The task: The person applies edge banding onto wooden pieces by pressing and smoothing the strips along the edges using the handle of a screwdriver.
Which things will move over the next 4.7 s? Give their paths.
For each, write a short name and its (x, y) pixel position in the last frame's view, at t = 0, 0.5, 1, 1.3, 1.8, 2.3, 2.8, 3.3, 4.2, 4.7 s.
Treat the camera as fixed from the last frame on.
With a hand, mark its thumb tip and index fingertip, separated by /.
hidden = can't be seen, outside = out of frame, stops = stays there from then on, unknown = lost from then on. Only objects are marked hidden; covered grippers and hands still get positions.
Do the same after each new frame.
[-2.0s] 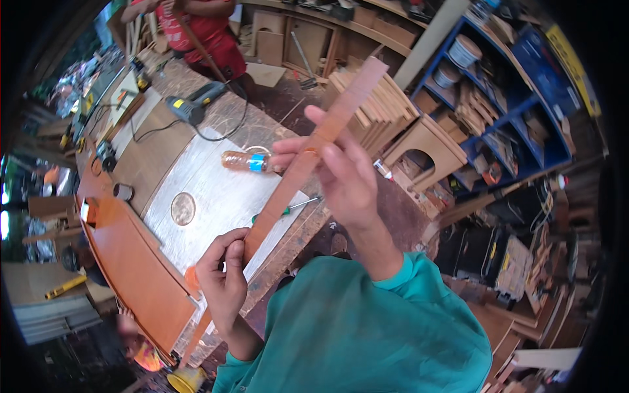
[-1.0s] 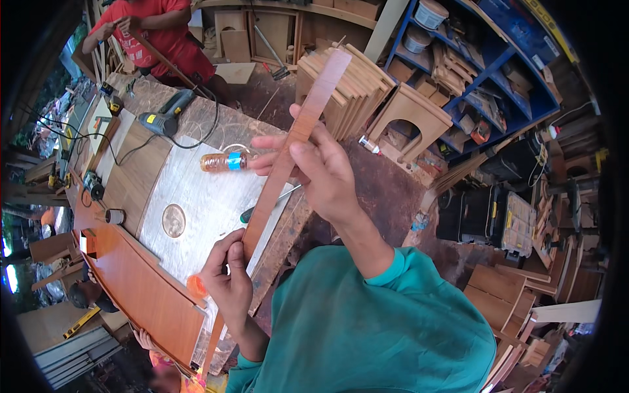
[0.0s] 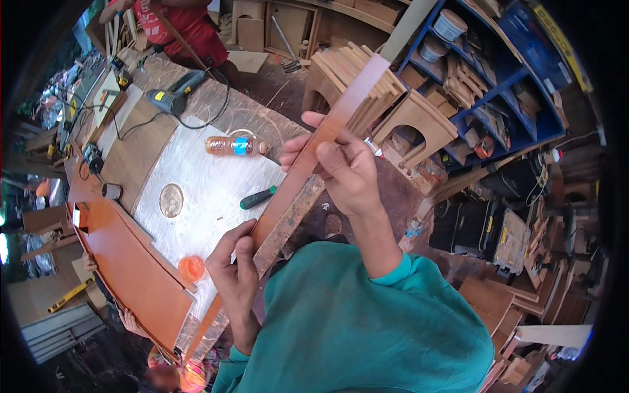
long wooden strip with brown edge banding: (269, 218) (280, 238) (239, 288) (238, 288) (225, 292) (222, 335) outside outside outside (275, 332)
left hand: (254, 236)/(249, 224) (289, 242)/(274, 223) (273, 257)/(255, 243) (237, 299)/(222, 291) (222, 314)/(210, 311) (239, 340)/(234, 321) outside/(270, 382) outside outside/(294, 378) (321, 337)/(291, 316)
right hand: (328, 143)/(309, 113) (414, 118)/(341, 108) (406, 87)/(347, 87) (409, 68)/(371, 65) (342, 70)/(339, 62) (322, 297)/(296, 294) (306, 384)/(234, 364) (265, 383)/outside (336, 328)/(303, 326) (345, 258)/(345, 251)

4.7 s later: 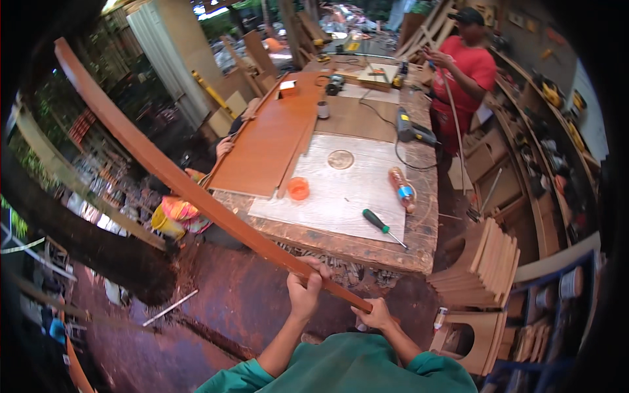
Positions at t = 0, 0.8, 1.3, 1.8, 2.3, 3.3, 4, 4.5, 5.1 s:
long wooden strip with brown edge banding: (280, 258) (336, 212) (307, 208) (289, 197) (290, 205) (329, 230) (271, 278) (279, 275) (295, 274)
left hand: (311, 276)/(314, 256) (346, 282)/(338, 272) (346, 280)/(330, 265) (344, 275)/(342, 260) (358, 300)/(360, 287) (349, 272)/(344, 256) (302, 304)/(285, 281) (281, 305)/(270, 277) (290, 298)/(280, 274)
right hand: (353, 309)/(358, 308) (352, 262)/(362, 240) (352, 282)/(360, 284) (361, 307)/(367, 304) (370, 293)/(375, 267) (354, 294)/(361, 293) (333, 315)/(337, 302) (327, 326)/(329, 316) (327, 328)/(327, 318)

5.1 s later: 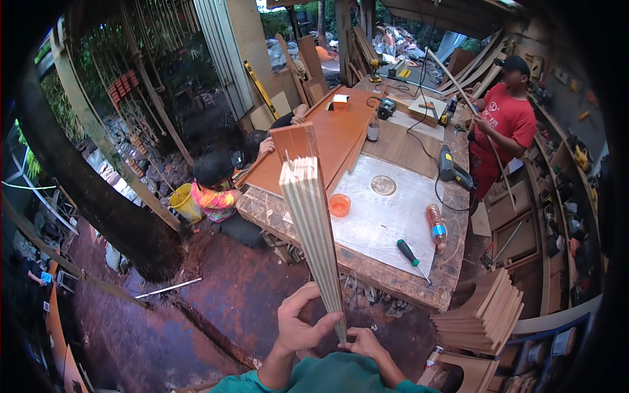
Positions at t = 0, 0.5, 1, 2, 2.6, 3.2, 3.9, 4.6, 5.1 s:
long wooden strip with brown edge banding: (329, 290) (338, 292) (343, 296) (331, 313) (326, 324) (333, 331) (341, 312) (340, 326) (340, 327)
left hand: (338, 316)/(332, 291) (342, 307)/(334, 283) (347, 305)/(340, 283) (336, 311)/(325, 288) (324, 317)/(314, 291) (337, 326)/(323, 301) (356, 316)/(334, 305) (348, 314)/(338, 293) (356, 334)/(342, 309)
right hand: (340, 346)/(341, 337) (340, 345)/(340, 336) (336, 341)/(337, 331) (338, 346)/(337, 336) (338, 350)/(338, 341) (338, 349)/(337, 339) (337, 344)/(337, 336) (352, 329)/(349, 318) (356, 323)/(354, 311)

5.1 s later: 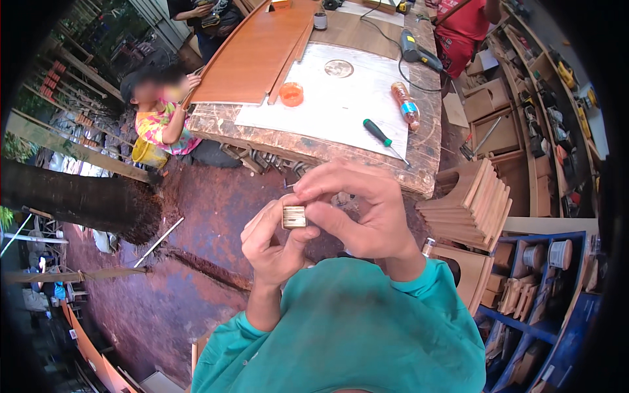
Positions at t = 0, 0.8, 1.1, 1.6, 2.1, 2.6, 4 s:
long wooden strip with brown edge banding: (295, 217) (292, 214) (291, 210) (295, 217) (316, 203) (325, 200) (286, 209)
green and black screwdriver: (383, 139) (383, 139) (383, 139) (383, 139) (383, 139) (383, 139) (337, 193)
left hand: (321, 224)/(297, 195) (308, 215)/(292, 194) (310, 214)/(300, 193) (296, 215)/(269, 175) (284, 193)/(285, 173) (299, 186)/(288, 165) (227, 203)/(235, 189)
right hand: (311, 206)/(304, 191) (302, 228)/(305, 206) (301, 221)/(303, 209) (322, 217)/(327, 212) (367, 236)/(380, 196) (351, 170)/(362, 149) (343, 193)/(341, 195)

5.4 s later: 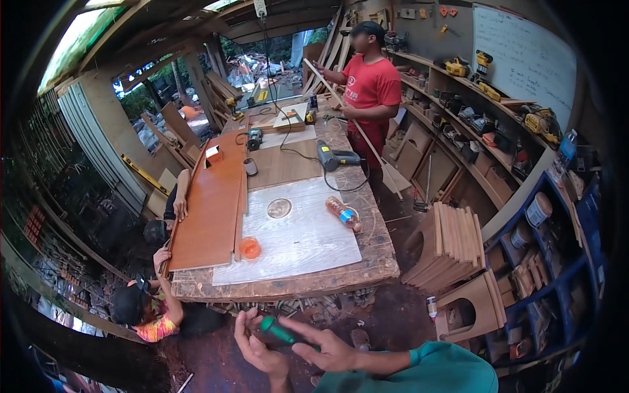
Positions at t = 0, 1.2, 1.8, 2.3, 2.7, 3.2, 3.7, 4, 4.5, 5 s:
long wooden strip with brown edge banding: (263, 336) (290, 335) (308, 329) (307, 326) (333, 332) (343, 332) (322, 338) (327, 346) (304, 359) (301, 361)
green and black screwdriver: (287, 337) (323, 332) (344, 318) (342, 319) (347, 312) (383, 325) (400, 308) (384, 315) (343, 334) (355, 273)
left hand: (248, 340)/(240, 313) (274, 333)/(276, 317) (278, 329)/(285, 304) (297, 320)/(289, 306) (338, 331)/(326, 321) (351, 331)/(340, 320) (325, 334)/(325, 326) (342, 339)/(334, 334) (296, 358)/(295, 351) (279, 356)/(267, 347)
right hand: (299, 349)/(292, 317) (320, 350)/(312, 312) (338, 332)/(336, 300) (340, 334)/(337, 305) (346, 333)/(350, 296) (353, 333)/(351, 322) (372, 314)/(370, 319) (356, 320)/(357, 326) (325, 341)/(319, 336) (343, 275)/(341, 280)

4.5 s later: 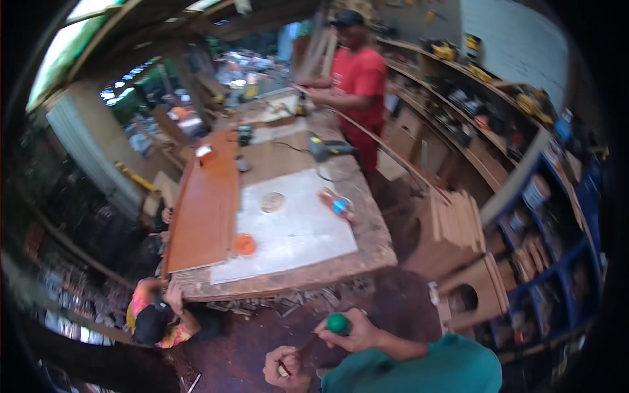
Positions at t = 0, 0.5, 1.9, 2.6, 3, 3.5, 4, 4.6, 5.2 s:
long wooden strip with brown edge banding: (300, 354) (297, 355) (313, 313) (308, 302) (300, 299) (309, 297) (318, 291) (315, 295) (305, 306)
green and black screwdriver: (337, 326) (348, 264) (402, 271) (396, 240) (399, 228) (401, 230) (404, 236) (379, 241) (390, 228)
left hand: (291, 353)/(291, 346) (275, 352)/(263, 343) (263, 317)/(255, 308) (240, 307)/(228, 295) (235, 285)/(222, 275) (238, 264)/(230, 255) (260, 252)/(252, 240) (259, 264)/(247, 251) (242, 297)/(228, 284)
right hand: (321, 334)/(315, 329) (338, 266)/(336, 271) (387, 280)/(389, 269) (379, 235)/(380, 234) (390, 225)/(386, 226) (412, 226)/(390, 234) (414, 232)/(392, 238) (381, 235)/(377, 246) (394, 214)/(384, 228)

